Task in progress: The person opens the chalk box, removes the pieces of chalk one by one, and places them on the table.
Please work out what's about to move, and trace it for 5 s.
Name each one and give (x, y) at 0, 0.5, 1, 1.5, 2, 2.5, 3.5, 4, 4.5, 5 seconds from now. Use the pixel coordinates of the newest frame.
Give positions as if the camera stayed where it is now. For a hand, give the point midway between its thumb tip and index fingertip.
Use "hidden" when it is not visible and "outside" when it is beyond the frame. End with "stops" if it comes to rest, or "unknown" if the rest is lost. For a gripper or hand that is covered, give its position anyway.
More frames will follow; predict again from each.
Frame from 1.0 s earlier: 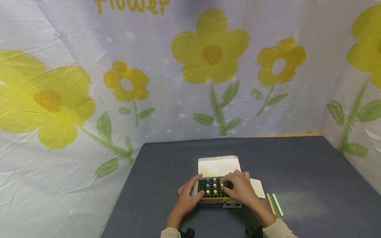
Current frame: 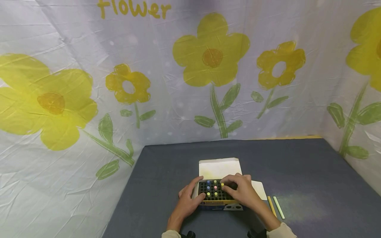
yellow chalk stick: (223, 186) (222, 184) (226, 182) (241, 183) (262, 188) (281, 197) (285, 208) stops
right hand: (218, 185) (217, 180) (224, 174) (239, 173) (259, 178) (275, 186) (273, 197) (273, 192) (263, 182) (245, 178)

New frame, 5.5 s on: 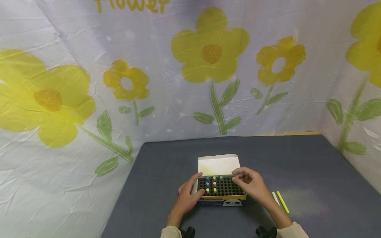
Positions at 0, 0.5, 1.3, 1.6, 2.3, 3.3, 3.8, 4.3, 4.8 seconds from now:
teal chalk stick: (221, 178) (221, 178) (221, 178) (221, 178) (221, 177) (220, 175) (223, 172) (226, 175) (238, 178)
right hand: (229, 176) (220, 179) (218, 178) (218, 179) (218, 179) (216, 174) (219, 168) (223, 168) (235, 169)

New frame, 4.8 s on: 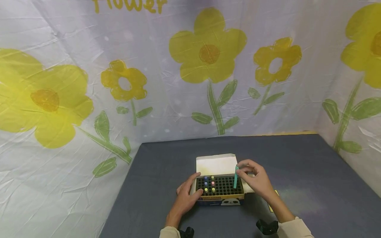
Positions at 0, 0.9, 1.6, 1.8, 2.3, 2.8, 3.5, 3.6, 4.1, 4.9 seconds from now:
teal chalk stick: (236, 177) (278, 189) (285, 199) stops
right hand: (233, 169) (271, 179) (277, 190) (277, 190) (276, 190) (275, 184) (264, 174) (262, 174) (248, 174) (227, 180)

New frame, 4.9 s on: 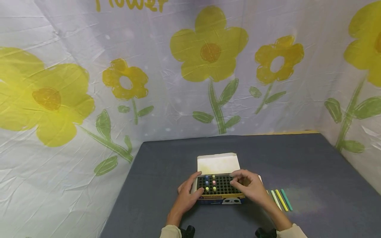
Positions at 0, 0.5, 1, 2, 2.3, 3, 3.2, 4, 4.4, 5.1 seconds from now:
pale yellow-green chalk stick: (214, 188) (214, 188) (214, 188) (214, 189) (214, 189) (214, 188) (214, 187) (220, 181) (233, 183) (267, 185)
right hand: (227, 179) (214, 185) (211, 188) (210, 189) (210, 188) (208, 187) (209, 187) (216, 172) (229, 172) (261, 175)

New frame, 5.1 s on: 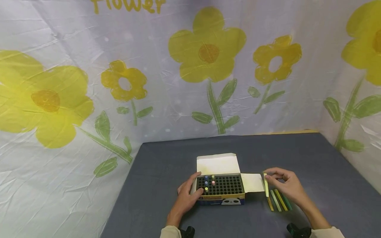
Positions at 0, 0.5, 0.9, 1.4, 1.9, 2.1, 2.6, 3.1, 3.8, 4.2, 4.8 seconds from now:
pale yellow-green chalk stick: (266, 185) (285, 193) (291, 199) stops
right hand: (261, 174) (276, 181) (280, 188) (280, 190) (280, 189) (279, 186) (271, 175) (253, 170) (230, 173) (219, 174) (211, 181)

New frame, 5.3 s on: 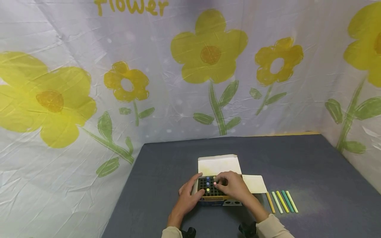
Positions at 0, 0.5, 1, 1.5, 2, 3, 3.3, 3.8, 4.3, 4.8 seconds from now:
pink chalk stick: (215, 183) (215, 183) (215, 183) (214, 182) (215, 179) (233, 179) (242, 180) (261, 183) (282, 189) (297, 200)
right hand: (210, 184) (210, 185) (210, 183) (209, 182) (210, 176) (229, 169) (238, 170) (256, 173) (276, 178) (286, 188)

